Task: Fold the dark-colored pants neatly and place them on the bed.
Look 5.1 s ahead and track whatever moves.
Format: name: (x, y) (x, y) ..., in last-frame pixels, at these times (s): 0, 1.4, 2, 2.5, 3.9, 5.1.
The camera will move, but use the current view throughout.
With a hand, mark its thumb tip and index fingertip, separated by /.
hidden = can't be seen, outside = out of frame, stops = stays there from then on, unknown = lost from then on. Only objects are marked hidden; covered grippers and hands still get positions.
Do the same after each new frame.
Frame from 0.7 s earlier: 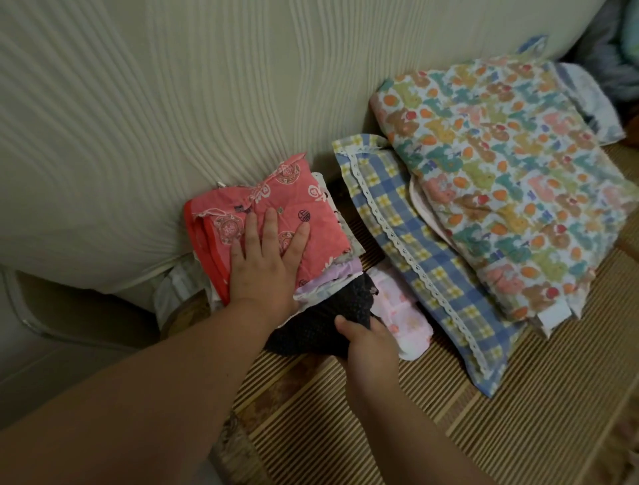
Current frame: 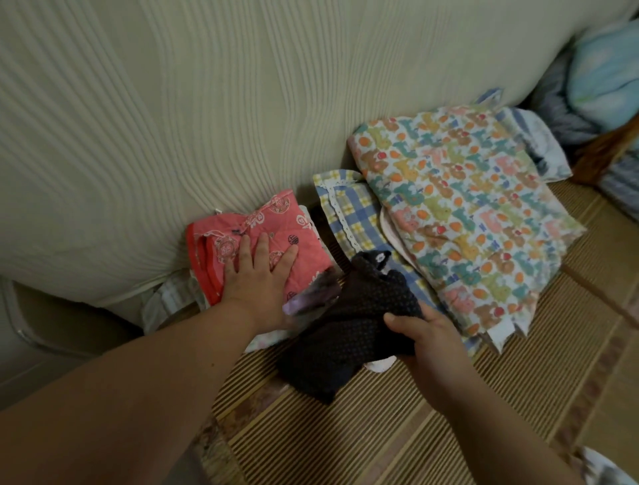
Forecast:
dark dotted pants: (349, 325) (328, 328) (348, 314) (638, 438) outside outside
left hand: (302, 315)/(293, 237) (331, 265)/(342, 250) (380, 271)/(382, 258) (482, 317)/(486, 313) outside (473, 484)/(436, 443)
right hand: (383, 317)/(374, 303) (416, 325)/(379, 252) (380, 320)/(397, 201) outside/(638, 337) outside (502, 479)/(516, 473)

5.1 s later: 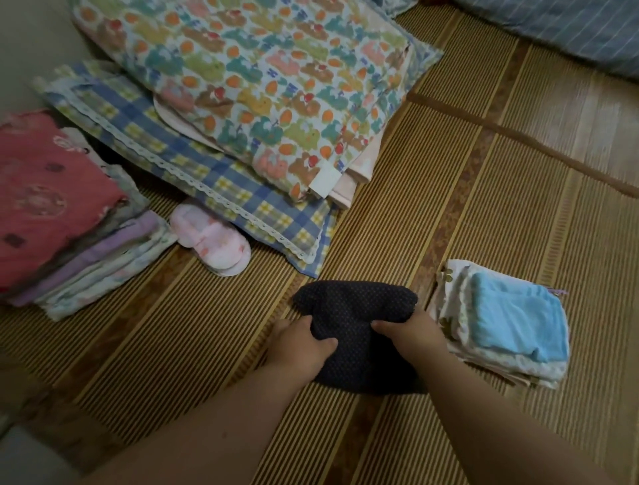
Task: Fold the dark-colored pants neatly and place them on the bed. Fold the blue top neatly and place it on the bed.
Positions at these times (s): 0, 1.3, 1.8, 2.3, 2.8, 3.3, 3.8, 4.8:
dark dotted pants: (357, 335) outside outside outside outside stops
stack of folded light blue and white clothes: (504, 320) (504, 320) (504, 320) (504, 320) (504, 320) (504, 320) (491, 320) (282, 115)
left hand: (335, 334)/(309, 314) outside outside outside (76, 141)/(7, 43) (532, 321)/(513, 265) (493, 312)/(440, 290) (249, 103)/(176, 82)
right hand: (370, 318)/(392, 308) outside outside outside (61, 137)/(71, 65) (569, 325)/(592, 280) (511, 315)/(534, 323) (296, 83)/(285, 53)

